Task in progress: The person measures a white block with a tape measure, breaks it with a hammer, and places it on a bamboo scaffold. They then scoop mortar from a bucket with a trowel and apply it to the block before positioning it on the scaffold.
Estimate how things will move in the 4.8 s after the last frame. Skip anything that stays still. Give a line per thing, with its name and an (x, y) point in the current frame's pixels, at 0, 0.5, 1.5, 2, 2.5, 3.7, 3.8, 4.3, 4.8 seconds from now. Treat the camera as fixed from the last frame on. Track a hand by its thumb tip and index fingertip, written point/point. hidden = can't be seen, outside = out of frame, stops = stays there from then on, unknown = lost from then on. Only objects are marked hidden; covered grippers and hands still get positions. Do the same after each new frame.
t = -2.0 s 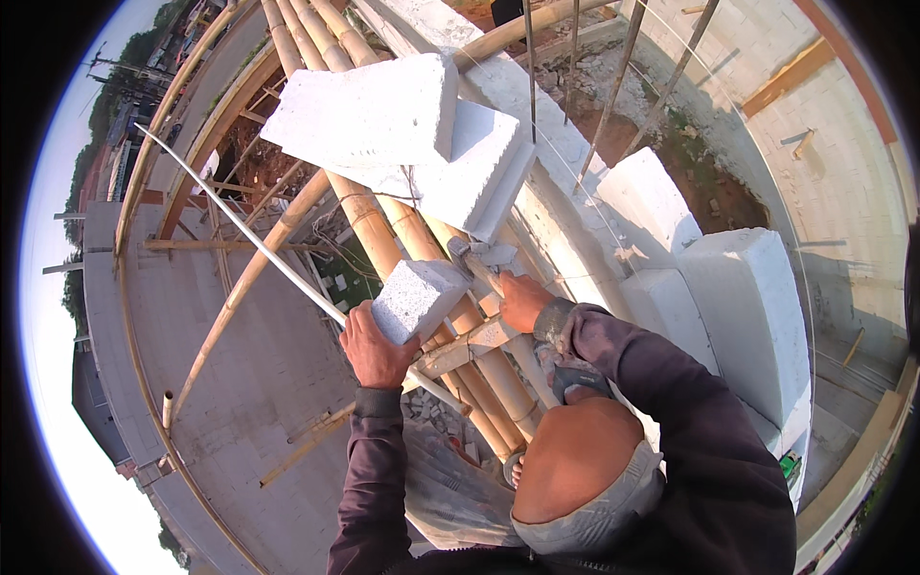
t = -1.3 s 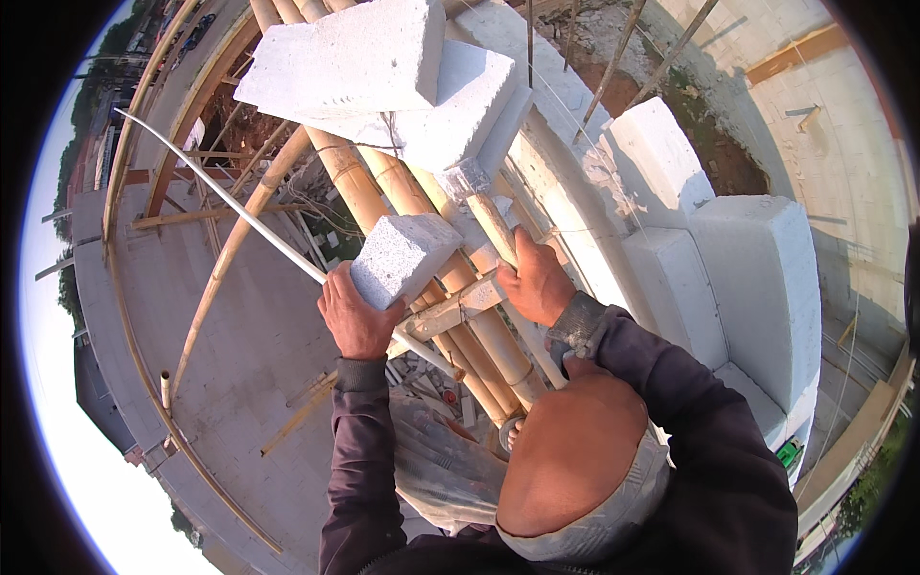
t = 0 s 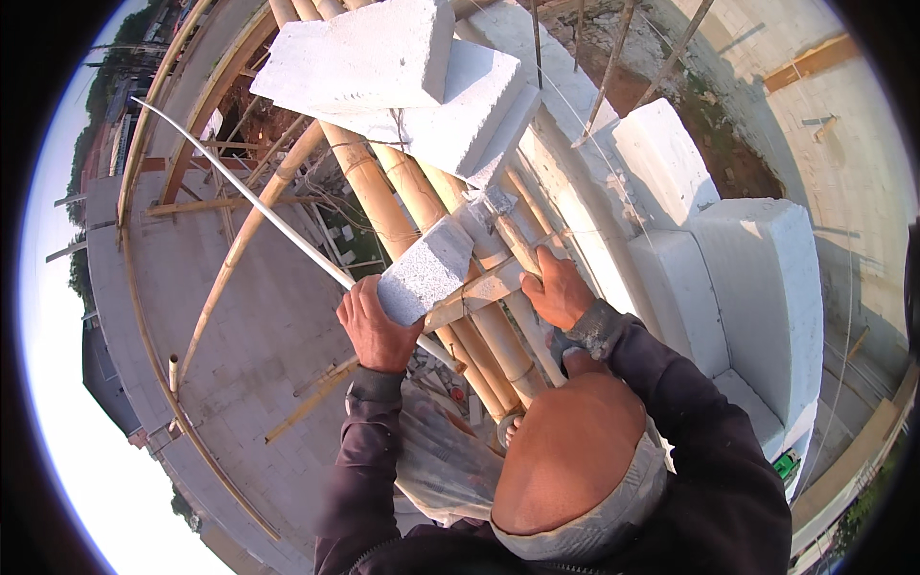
small cut white block: (427, 272) (446, 285) (354, 285) (429, 297) (517, 234) (409, 299) (410, 301) (410, 301) (430, 305)
left hand: (418, 312)/(379, 276) (448, 334)/(412, 304) (383, 333)/(314, 309) (361, 338)/(359, 300) (486, 342)/(443, 274) (395, 331)/(361, 315) (394, 333)/(360, 318) (391, 331)/(361, 320) (398, 343)/(373, 313)
right hand: (525, 281)/(538, 270) (530, 284)/(543, 272) (553, 260)/(547, 237) (545, 263)/(511, 221) (601, 261)/(570, 237) (584, 190)/(587, 177) (562, 200)/(566, 185) (591, 199)/(603, 179) (584, 238)/(583, 227)

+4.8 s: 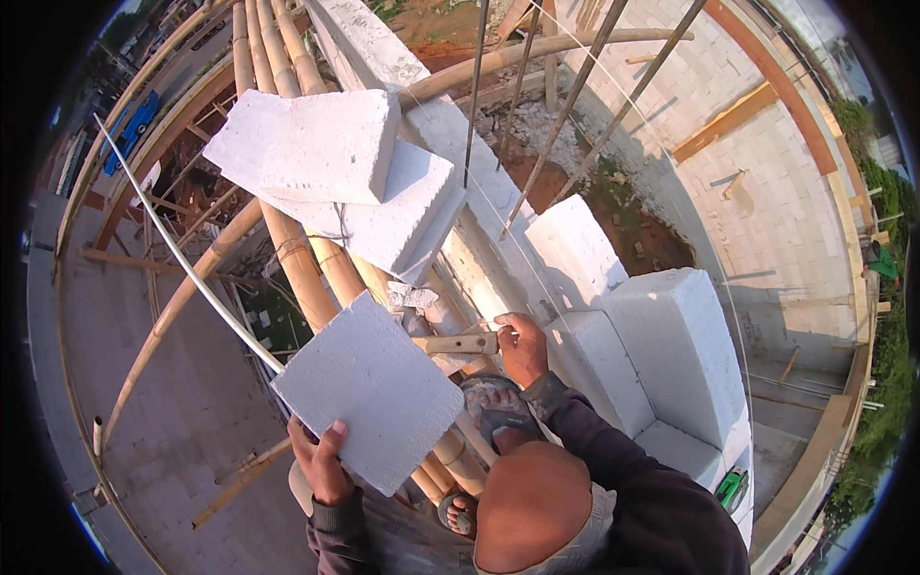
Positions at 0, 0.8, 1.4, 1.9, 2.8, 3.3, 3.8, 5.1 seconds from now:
small cut white block: (368, 392) (504, 295) (498, 294) (510, 272) (520, 280) (529, 274) (538, 258) (543, 272)
left hand: (342, 428)/(312, 400) (488, 292)/(444, 281) (497, 282)/(450, 282) (524, 265)/(471, 272) (531, 280)/(492, 275) (536, 277)/(497, 266) (533, 252)/(517, 249) (509, 241)/(514, 259)
right hand: (505, 326)/(503, 316) (577, 292)/(564, 289) (561, 291)/(554, 291) (534, 303)/(541, 281) (544, 288)/(547, 278) (560, 294)/(564, 283) (548, 298)/(572, 259) (584, 265)/(583, 243)

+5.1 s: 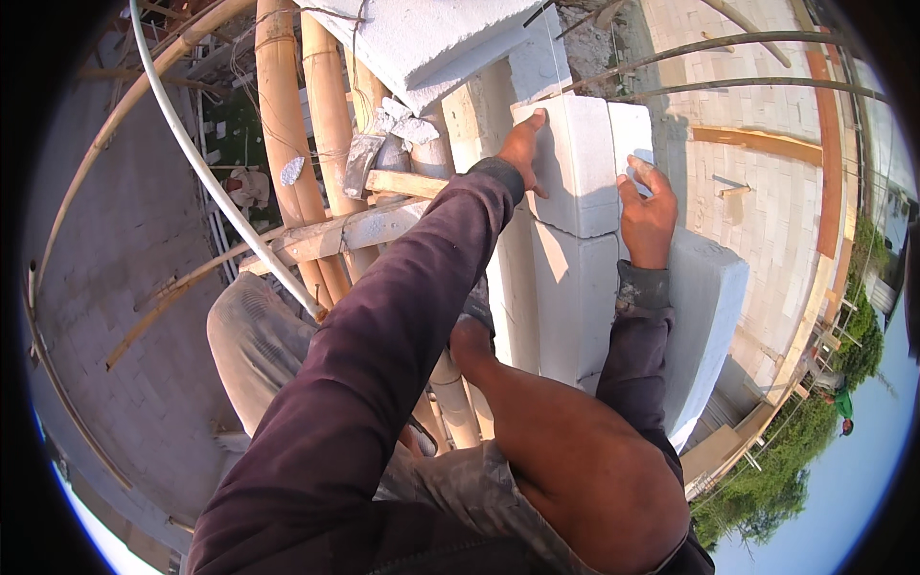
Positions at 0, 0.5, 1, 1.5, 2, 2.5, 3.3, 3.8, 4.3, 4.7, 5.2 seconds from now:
left hand: (543, 113)/(532, 134) (524, 124)/(529, 148) (526, 134)/(526, 160) (542, 133)/(543, 153) (589, 189)/(544, 164) (528, 152)/(524, 161) (541, 152)/(531, 161) (591, 173)/(538, 155) (584, 182)/(544, 145) (582, 181)/(545, 142) (579, 176)/(541, 124)
right hand: (621, 179)/(630, 158) (580, 152)/(607, 105) (583, 164)/(605, 132) (573, 202)/(597, 167) (560, 263)/(584, 231) (568, 262)/(584, 236) (586, 240)/(594, 218) (590, 125)/(598, 100) (596, 130)/(606, 103) (552, 269)/(592, 247) (570, 221)/(600, 197)

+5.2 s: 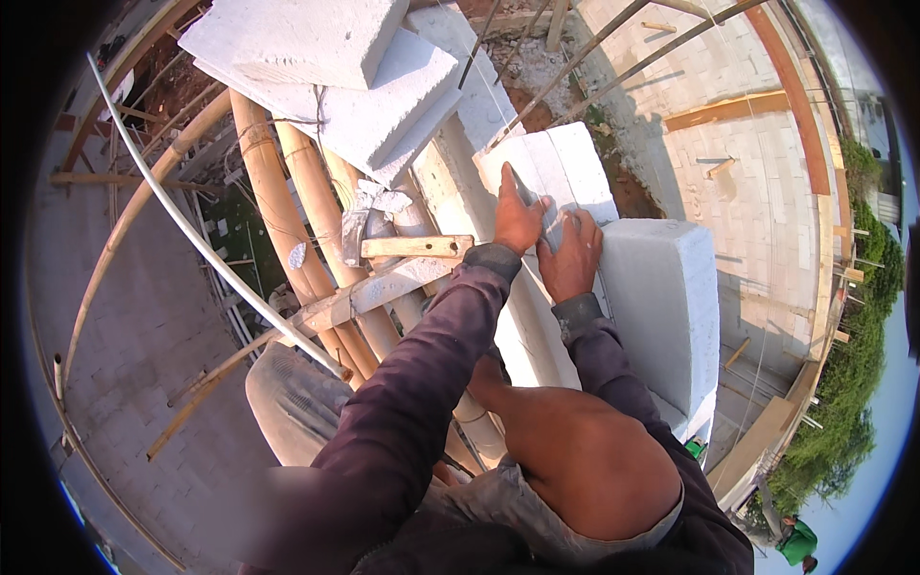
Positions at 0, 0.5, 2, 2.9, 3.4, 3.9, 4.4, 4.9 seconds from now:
small cut white block: (528, 178) (533, 181) (526, 188) (257, 219) (271, 218) (311, 194) (289, 187) (287, 186)
left hand: (545, 203)/(500, 167) (541, 175)/(505, 139) (476, 141)/(489, 147) (248, 227)/(164, 149) (262, 247)/(243, 133) (274, 196)/(299, 120) (261, 185)/(272, 117) (260, 185)/(273, 117)
right hand: (545, 245)/(565, 216) (543, 241)/(557, 215) (597, 199)/(598, 174) (577, 244)/(578, 232) (552, 317)/(550, 310) (569, 402)/(561, 400) (564, 521)/(561, 515) (556, 546)/(561, 542)

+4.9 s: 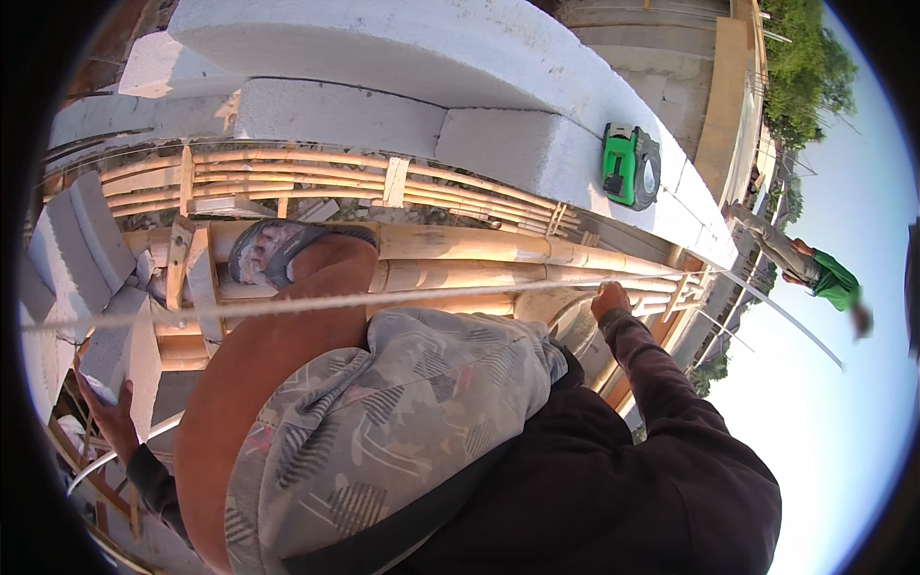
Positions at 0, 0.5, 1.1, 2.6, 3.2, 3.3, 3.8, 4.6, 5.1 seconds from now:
small cut white block: (122, 356) (121, 357) (123, 345) (138, 379) stops
mortar bucket: (555, 313) (564, 314) hidden hidden (489, 533) (512, 494) (550, 413) (519, 520) outside
mortar trowel: hidden hidden hidden hidden (547, 368) (549, 348) (554, 297) (539, 374) (414, 461)
left hand: (118, 383)/(77, 364) (116, 380)/(77, 366) (135, 379)/(83, 351) (286, 416)/(247, 433) (571, 374)/(563, 380) (591, 352)/(587, 356) (592, 328)/(584, 335) (582, 391)/(602, 391) (488, 492)/(511, 491)
right hand: (599, 298)/(602, 289) (578, 330)/(582, 319) (560, 304)/(555, 296) (116, 310)/(112, 281) unknown

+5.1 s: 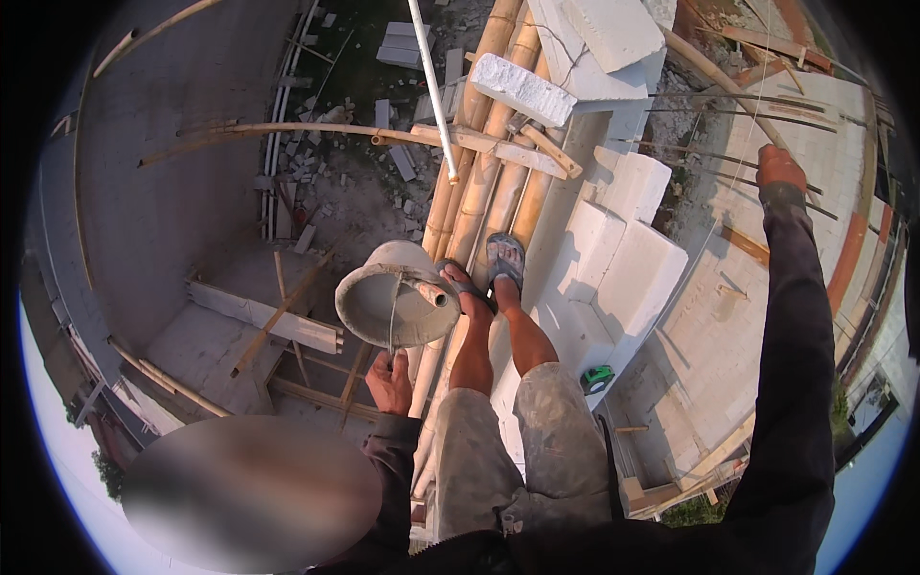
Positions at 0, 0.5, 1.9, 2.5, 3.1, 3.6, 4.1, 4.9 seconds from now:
mortar bucket: (397, 296) (502, 242) (508, 222) stops
mortar trowel: (427, 293) (532, 230) (533, 222) (504, 233) (530, 230) (639, 216) (632, 187) (621, 190)
left hand: (402, 353)/(396, 372) (500, 254)/(487, 270) (460, 199)/(458, 214) (465, 203)/(461, 212) (455, 202)/(453, 211) stops
right hand: (769, 161)/(768, 160) (769, 148)/(769, 143) (540, 244)/(542, 239) (494, 250)/(503, 258) (527, 282)/(528, 285) (619, 244)/(616, 249) (613, 205)/(611, 211) (609, 205)/(612, 204)

